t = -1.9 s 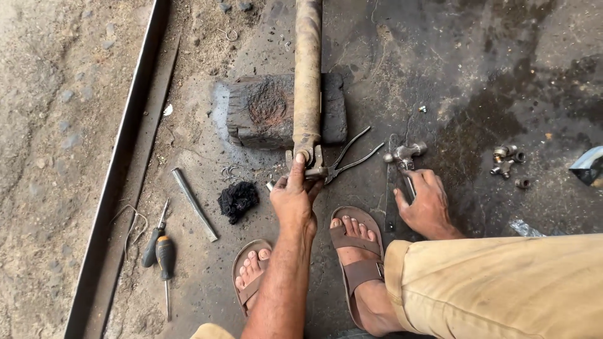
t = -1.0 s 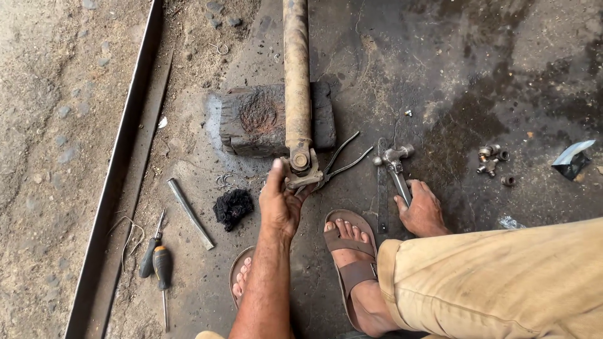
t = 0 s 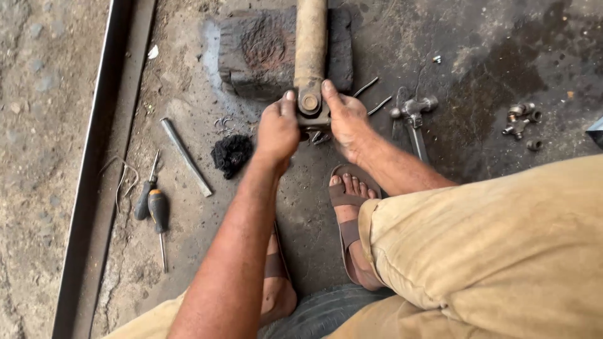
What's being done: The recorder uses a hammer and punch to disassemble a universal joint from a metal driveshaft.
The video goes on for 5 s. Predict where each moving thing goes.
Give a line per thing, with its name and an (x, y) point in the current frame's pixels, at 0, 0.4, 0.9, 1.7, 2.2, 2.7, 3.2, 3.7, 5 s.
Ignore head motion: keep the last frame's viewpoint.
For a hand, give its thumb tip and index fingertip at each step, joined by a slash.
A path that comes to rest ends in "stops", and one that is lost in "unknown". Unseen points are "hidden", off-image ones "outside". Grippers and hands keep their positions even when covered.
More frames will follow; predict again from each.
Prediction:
rusty metal driveshaft: (311, 57) (302, 44) outside outside (264, 35) (264, 35) (264, 35) (264, 35) (266, 41)
ball-peen hammer: (416, 127) (416, 127) (416, 127) (416, 127) (407, 141) (408, 137) (410, 135) (372, 133) (363, 80)
long steel punch: (187, 157) (187, 157) (187, 157) (194, 168) (178, 160) (223, 123) (256, 114) (279, 198) (255, 208)
left hand: (288, 91)/(304, 102) (283, 100)/(294, 106) (281, 177)/(257, 165) (217, 210)/(206, 207) (184, 168)/(167, 174) (231, 130)/(226, 114) (256, 127)/(257, 107) (275, 158)/(276, 164) (282, 125)/(290, 119)
right hand: (325, 84)/(310, 96) (315, 89)/(313, 104) (323, 92)/(323, 102) (361, 115)/(357, 120) (396, 140)/(401, 135) (401, 152)/(418, 145) (410, 149)/(422, 143) (386, 141)/(386, 117) (377, 115)/(366, 76)

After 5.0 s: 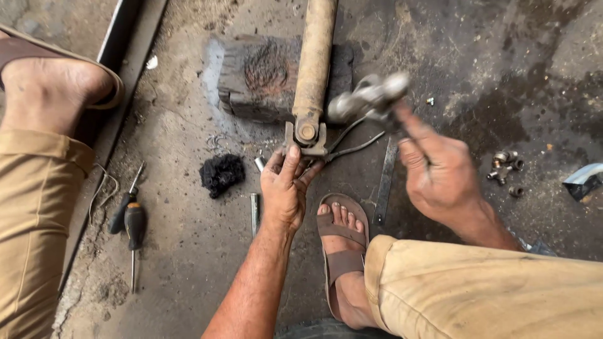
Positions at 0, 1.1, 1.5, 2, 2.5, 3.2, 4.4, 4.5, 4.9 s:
rusty metal driveshaft: (314, 71) (276, 55) (270, 63) (271, 70) (271, 87) (266, 50) (278, 80) (279, 90) (271, 66)
ball-peen hammer: (391, 118) (286, 111) (272, 109) (371, 112) (415, 112) (282, 107) (385, 111) (406, 115) (394, 140)
left hand: (294, 149)/(300, 142) (288, 152)/(295, 145) (295, 152)/(296, 144) (297, 152)/(298, 142) (293, 148)/(295, 141) (296, 154)/(296, 145) (299, 154)/(291, 155) (300, 151)/(290, 152) (296, 152)/(290, 143)
right hand: (395, 151)/(390, 113) (319, 126)/(293, 90) (309, 137)/(282, 103) (389, 135)/(385, 89) (404, 140)/(406, 99) (316, 141)/(292, 104) (397, 147)/(401, 108) (401, 148)/(411, 107) (397, 160)/(410, 133)

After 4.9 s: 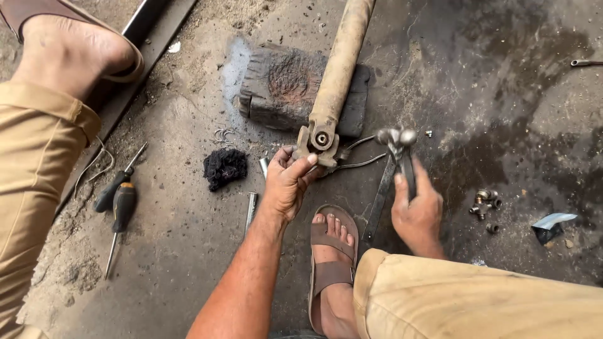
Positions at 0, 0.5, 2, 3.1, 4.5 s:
rusty metal driveshaft: (338, 75) (371, 78) (320, 92) (350, 73) (403, 93)
ball-peen hammer: (403, 158) (397, 195) (349, 154) (361, 149) (431, 210)
left hand: (311, 157)/(304, 148) (316, 159)/(309, 139) (307, 159)/(307, 142) (310, 161)/(307, 143) (259, 219)/(244, 212)
right hand: (401, 176)/(415, 155) (397, 211)/(408, 201) (365, 172)/(371, 134) (372, 170)/(379, 131) (433, 228)/(438, 215)

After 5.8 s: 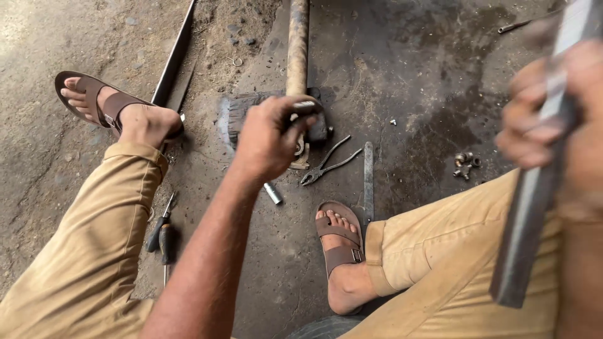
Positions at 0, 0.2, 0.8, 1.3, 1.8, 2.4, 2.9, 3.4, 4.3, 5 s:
ball-peen hammer: (556, 108) (453, 85) (430, 104) (356, 123) (341, 117) (384, 94) (416, 80) (477, 62) (356, 113) (356, 114)
long steel punch: (302, 109) (305, 111) (300, 104) (295, 104) (287, 104) (297, 101) (300, 105) (297, 100) (297, 100) (297, 105)
right hand: (536, 80)/(504, 63) (455, 93)/(440, 78) (424, 119)/(415, 102) (362, 144)/(374, 77) (353, 140)/(341, 79) (379, 126)/(381, 58) (380, 120)/(382, 53) (360, 135)/(365, 71) (359, 139)/(349, 80) (356, 133)/(344, 76)

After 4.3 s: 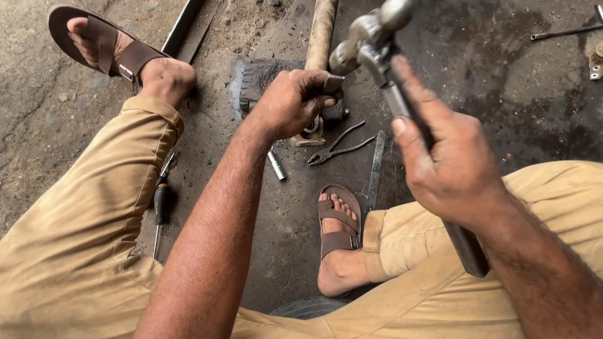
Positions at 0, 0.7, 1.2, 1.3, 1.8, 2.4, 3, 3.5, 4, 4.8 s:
ball-peen hammer: (399, 102) (402, 102) (487, 110) (376, 130) (433, 105) (401, 119) (494, 176) (424, 114) (513, 125) (398, 122)
long steel punch: (331, 84) (330, 89) (331, 96) (327, 97) (336, 95) (336, 94) (335, 93) (332, 96) (332, 96) (326, 91)
right hand: (398, 129)/(398, 67) (397, 121)/(397, 61) (396, 143)/(403, 98) (382, 145)/(386, 91) (418, 128)/(439, 71) (402, 138)/(413, 77) (411, 135)/(432, 77) (411, 135)/(434, 74) (374, 152)/(391, 97) (389, 139)/(403, 87)

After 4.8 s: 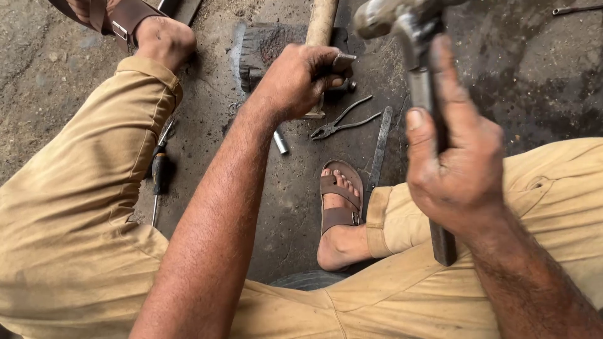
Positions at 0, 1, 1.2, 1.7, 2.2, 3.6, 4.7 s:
rusty metal driveshaft: (320, 30) (320, 30) (320, 30) (320, 30) (320, 30) (307, 64) (307, 44)
ball-peen hammer: (424, 94) (425, 88) (404, 100) (385, 106) (432, 89) (465, 89) (414, 86)
long steel punch: (341, 62) (341, 65) (340, 62) (334, 70) (335, 60) (291, 145) (298, 134)
left hand: (344, 81)/(350, 69) (340, 79)/(348, 66) (342, 79)/(347, 69) (335, 85)/(345, 75) (336, 79)/(345, 68) (292, 106)/(281, 97) (305, 105)/(298, 105)
right hand: (412, 113)/(435, 53) (414, 109)/(446, 37) (396, 120)/(416, 52) (375, 130)/(398, 62) (417, 106)/(456, 44) (457, 98)/(463, 102) (411, 107)/(434, 56)

